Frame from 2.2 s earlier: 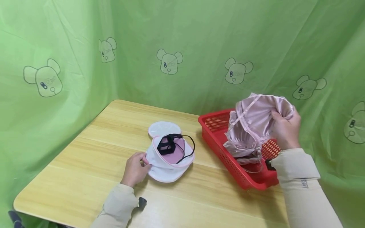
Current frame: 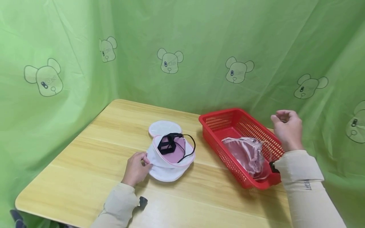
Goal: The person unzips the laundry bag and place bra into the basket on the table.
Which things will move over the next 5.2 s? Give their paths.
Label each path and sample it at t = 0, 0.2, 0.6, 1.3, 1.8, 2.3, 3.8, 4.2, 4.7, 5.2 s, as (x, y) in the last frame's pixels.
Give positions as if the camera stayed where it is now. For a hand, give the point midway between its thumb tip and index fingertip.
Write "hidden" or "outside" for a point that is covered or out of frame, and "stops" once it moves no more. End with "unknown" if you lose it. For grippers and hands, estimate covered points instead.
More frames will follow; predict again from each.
lilac bra with black straps: (172, 148) (172, 148) (172, 148) (172, 148) (172, 148) (172, 148) (173, 151) (173, 153) (173, 156) (173, 158)
right hand: (281, 114) (279, 114) (267, 114) (238, 112) (214, 119) (192, 131) (185, 146) (186, 147) (185, 150) (182, 155)

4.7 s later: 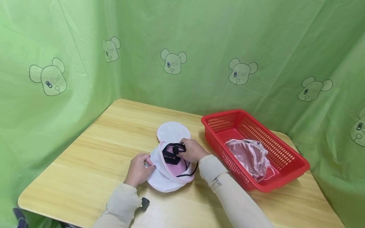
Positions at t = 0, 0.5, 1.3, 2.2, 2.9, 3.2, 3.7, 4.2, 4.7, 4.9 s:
lilac bra with black straps: (176, 157) (175, 159) (175, 159) (178, 155) (182, 150) (184, 148) (188, 144) (193, 138) (202, 134) (207, 133)
right hand: (187, 151) (184, 156) (187, 153) (194, 145) (198, 140) (200, 139) (206, 135) (211, 131) (220, 128) (227, 127)

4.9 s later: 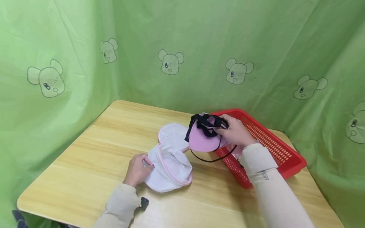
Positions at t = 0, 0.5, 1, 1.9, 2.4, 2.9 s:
lilac bra with black straps: (205, 132) (216, 129) (227, 127) (240, 128) (240, 127) (234, 130)
right hand: (224, 126) (236, 124) (249, 123) (262, 124) stops

